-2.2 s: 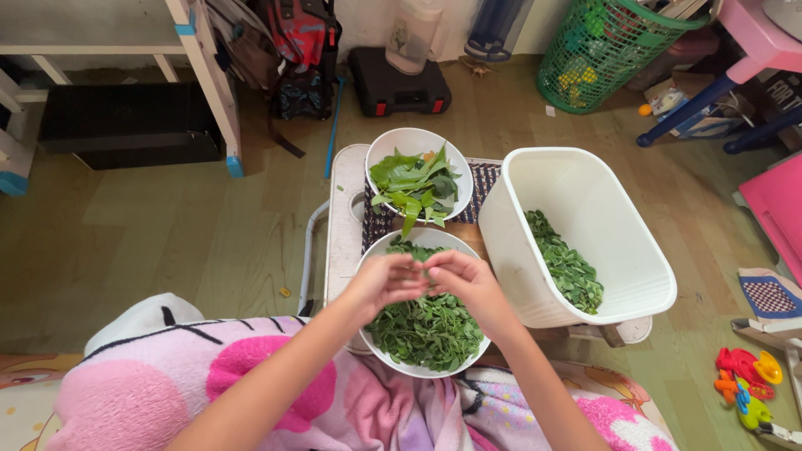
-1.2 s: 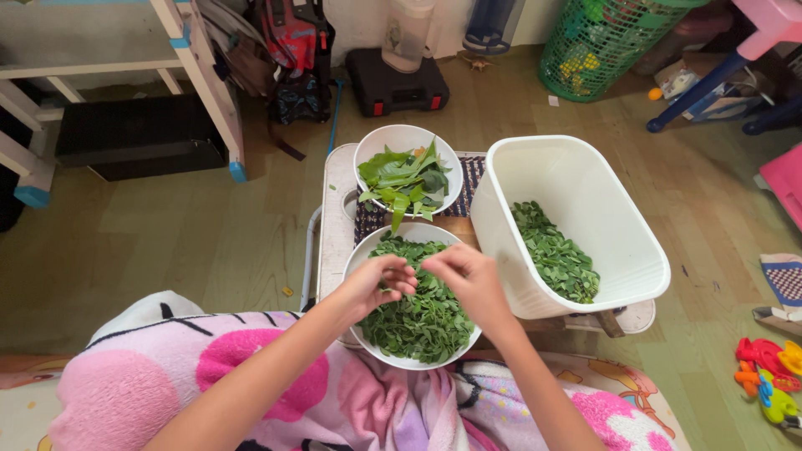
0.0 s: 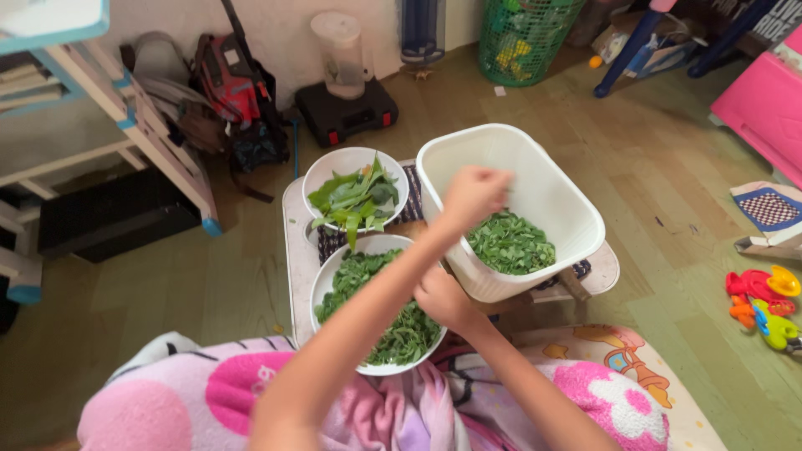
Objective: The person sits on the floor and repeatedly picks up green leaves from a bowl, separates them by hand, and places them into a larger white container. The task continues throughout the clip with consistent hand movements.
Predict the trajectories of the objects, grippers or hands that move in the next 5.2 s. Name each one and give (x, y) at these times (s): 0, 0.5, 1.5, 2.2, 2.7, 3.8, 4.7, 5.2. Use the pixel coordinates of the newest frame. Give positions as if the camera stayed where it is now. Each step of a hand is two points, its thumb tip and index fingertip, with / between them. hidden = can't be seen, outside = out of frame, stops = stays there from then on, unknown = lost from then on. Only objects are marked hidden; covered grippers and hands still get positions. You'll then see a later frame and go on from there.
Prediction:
small green leaf sprig: hidden hidden hidden hidden (376, 270) (358, 281) (344, 292) (341, 305)
left hand: (513, 172)/(512, 190) (427, 274)/(422, 233) (357, 304)/(349, 280) (346, 303)/(345, 294) (338, 285)/(344, 283) (362, 288)/(369, 294) (344, 289)/(360, 293) (346, 284)/(351, 303)
right hand: (409, 277)/(405, 266) (397, 308)/(398, 267) (408, 291)/(394, 257) (422, 265)/(397, 254) (378, 276)/(380, 267) (366, 268)/(361, 271) (350, 293)/(342, 283) (356, 272)/(351, 270)

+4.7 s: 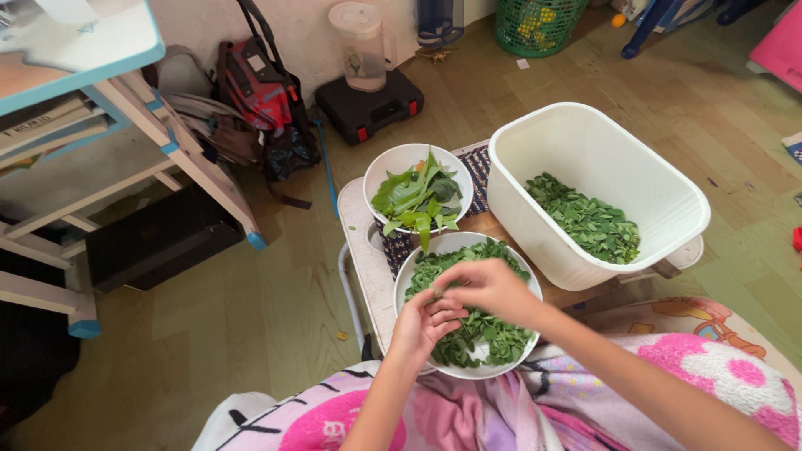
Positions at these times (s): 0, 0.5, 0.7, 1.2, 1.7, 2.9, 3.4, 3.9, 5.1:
small green leaf sprig: hidden hidden hidden hidden hidden (484, 284) (482, 305) (485, 289) (477, 291)
left hand: (431, 290)/(447, 292) (437, 285)/(447, 304) (444, 287)/(447, 311) (445, 226)/(444, 259) (641, 188)/(634, 143) (480, 282)/(489, 284) (485, 289)/(493, 292) (462, 274)/(484, 282) (466, 276)/(479, 284)
right hand: (451, 295)/(439, 286) (450, 272)/(440, 270) (452, 278)/(445, 277) (482, 262)/(472, 232) (499, 263)/(492, 243) (490, 274)/(490, 275) (503, 243)/(504, 245) (495, 265)/(493, 272) (500, 285)/(484, 266)

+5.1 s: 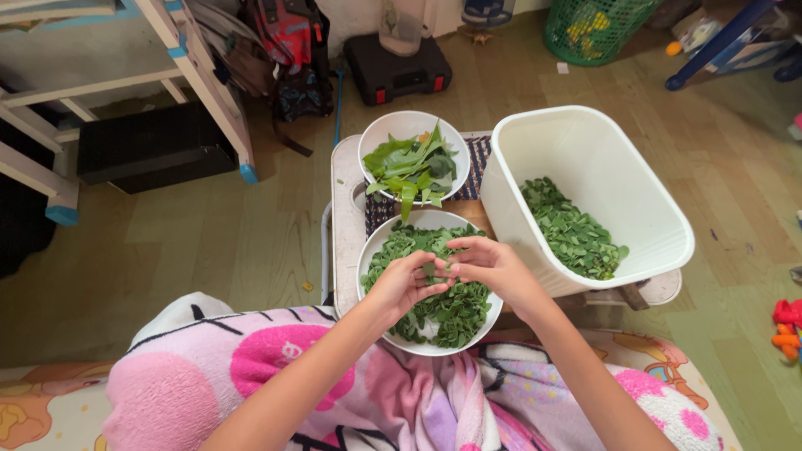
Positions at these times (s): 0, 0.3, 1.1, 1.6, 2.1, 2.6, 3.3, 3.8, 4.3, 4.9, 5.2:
left hand: (429, 254)/(440, 265) (434, 255)/(443, 265) (438, 262)/(446, 267) (440, 262)/(450, 266) (428, 273)/(442, 268) (434, 261)/(438, 257) (417, 253)/(424, 252) (421, 255)/(429, 257) (423, 254)/(430, 256) (426, 252)/(432, 253) (420, 253)/(426, 257)
right hand: (457, 269)/(449, 248) (458, 267)/(451, 244) (456, 266)/(454, 256) (455, 261)/(451, 261) (455, 259)/(447, 261) (447, 260)/(443, 267) (434, 265)/(433, 264) (442, 254)/(441, 247) (439, 260)/(444, 260) stops

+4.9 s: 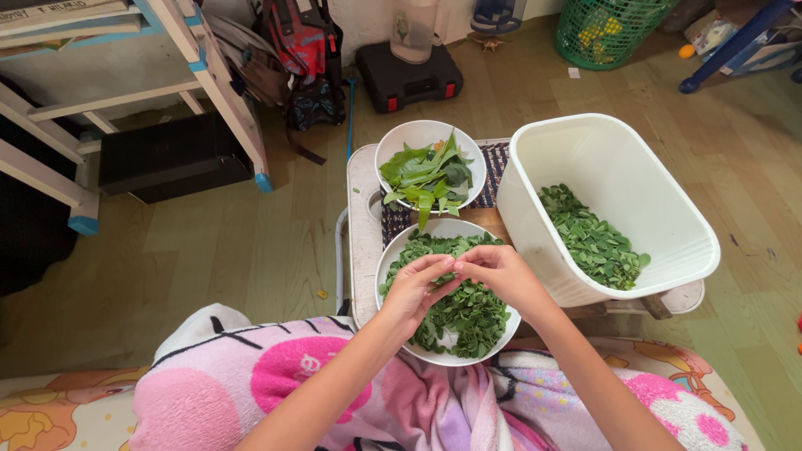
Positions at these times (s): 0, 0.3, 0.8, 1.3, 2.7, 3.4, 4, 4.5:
small green leaf sprig: (450, 271) (451, 271) (441, 279) (446, 283) (465, 276) (454, 279) (449, 271) (461, 280)
left hand: (446, 260)/(451, 261) (439, 262)/(445, 265) (431, 261)/(441, 268) (423, 246)/(467, 260) (452, 265)/(469, 263) (440, 259)/(459, 254) (433, 259)/(450, 260) (455, 265)/(470, 271)
right hand: (459, 267)/(457, 271) (462, 267)/(459, 268) (457, 279)/(448, 268) (452, 282)/(455, 272) (473, 254)/(463, 256) (448, 286)/(451, 272) (461, 258)/(455, 258) (475, 254)/(465, 256)

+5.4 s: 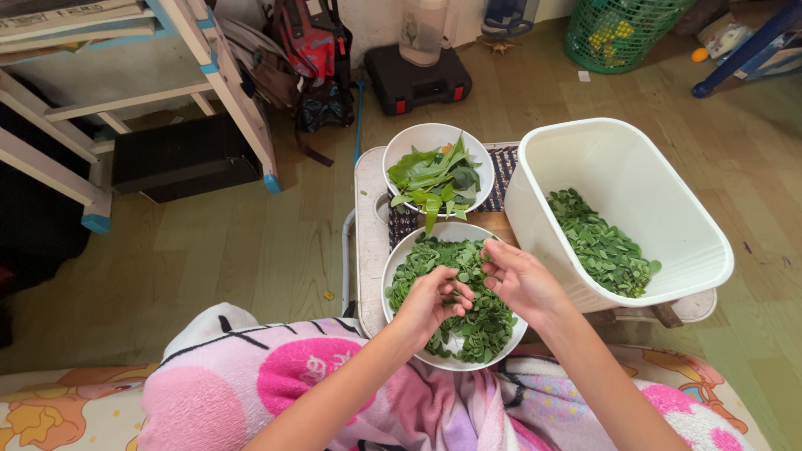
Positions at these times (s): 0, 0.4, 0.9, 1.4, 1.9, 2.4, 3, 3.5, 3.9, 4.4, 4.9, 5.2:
small green leaf sprig: (451, 296) (450, 294) (462, 294) (442, 309) (444, 254) hidden hidden hidden hidden hidden hidden hidden
left hand: (450, 272)/(455, 285) (452, 265)/(462, 281) (469, 275)/(481, 278) (446, 287)/(453, 296) (448, 227)/(453, 236) (636, 256)/(646, 203) (421, 260)/(425, 241) (431, 336)/(426, 268) (422, 327)/(425, 269) (417, 208)/(397, 179) (385, 158)/(369, 137) (386, 161)/(374, 143)
right hand: (496, 249)/(487, 246) (494, 251)/(484, 248) (483, 258)/(475, 259) (503, 243)/(504, 241) (484, 272)/(483, 268) (492, 284)/(492, 268) (469, 272)/(468, 261) (453, 337)/(438, 277) (465, 295)/(451, 273) (456, 274)/(447, 253) (458, 272)/(453, 251) (454, 264)/(451, 244)

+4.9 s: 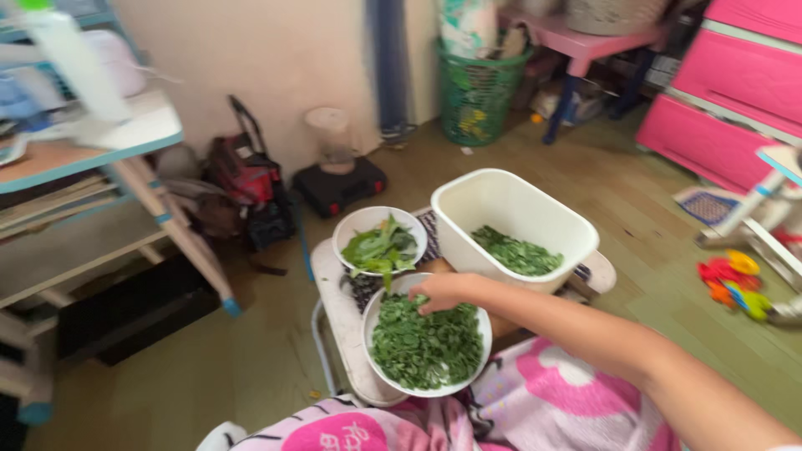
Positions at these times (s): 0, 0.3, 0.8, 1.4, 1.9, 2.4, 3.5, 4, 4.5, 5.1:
small green leaf sprig: hidden hidden hidden (408, 296) (410, 315) (413, 310) (403, 331) (401, 332) hidden hidden
left hand: (343, 234)/(326, 224) (344, 236)/(331, 227) (342, 233)/(334, 226) (335, 274)/(334, 265) (386, 324)/(386, 320) (404, 317)/(411, 312) (401, 322)/(411, 331) (401, 324)/(409, 335) (419, 269)/(422, 281) (418, 291)/(404, 301)
right hand: (424, 312)/(414, 298) (418, 307)/(411, 293) (412, 309)/(405, 296) (417, 301)/(413, 300) (409, 329)/(406, 320) (413, 302)/(410, 311) (419, 305)/(412, 301) (410, 306)/(414, 309) (441, 299)/(431, 296) (463, 289)/(443, 283)

